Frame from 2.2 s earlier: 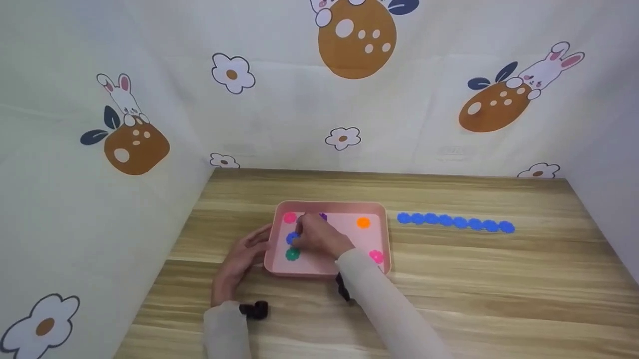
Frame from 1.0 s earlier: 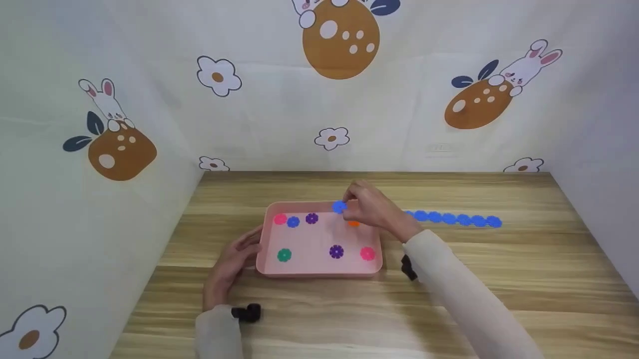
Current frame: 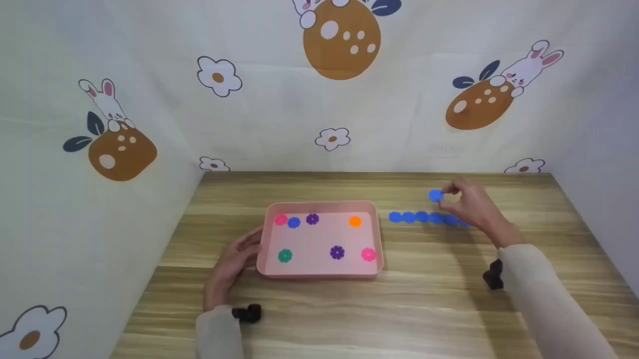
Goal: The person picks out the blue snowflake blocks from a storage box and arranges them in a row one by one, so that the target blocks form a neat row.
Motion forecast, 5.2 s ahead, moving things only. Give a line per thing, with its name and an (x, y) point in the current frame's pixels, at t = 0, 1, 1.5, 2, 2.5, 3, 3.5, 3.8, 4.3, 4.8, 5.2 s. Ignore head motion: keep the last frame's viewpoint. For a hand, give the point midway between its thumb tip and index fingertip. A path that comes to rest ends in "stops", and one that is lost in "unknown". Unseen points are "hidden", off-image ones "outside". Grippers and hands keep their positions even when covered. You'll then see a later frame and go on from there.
blue snowflake block: (435, 195) (511, 223) stops
right hand: (439, 201) (515, 229) (512, 227) (468, 198) (408, 193) (349, 199) (311, 214) (300, 219) (291, 225) stops

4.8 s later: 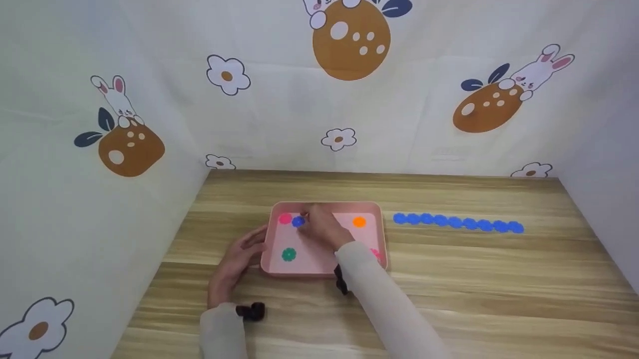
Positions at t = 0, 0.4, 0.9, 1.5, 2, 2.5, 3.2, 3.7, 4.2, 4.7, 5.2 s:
blue snowflake block: (298, 221) (297, 223) (298, 223) (296, 226) (296, 229) (301, 227) (301, 231) (302, 231) (320, 215) (368, 209) (421, 200)
right hand: (296, 224) (295, 226) (295, 226) (292, 229) (291, 234) (296, 232) (295, 234) (295, 235) (316, 220) (364, 214) (417, 206)

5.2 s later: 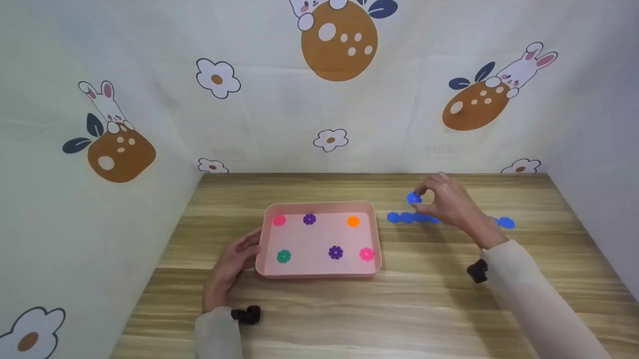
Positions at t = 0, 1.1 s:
blue snowflake block: (413, 198) (518, 217)
right hand: (410, 204) (516, 223)

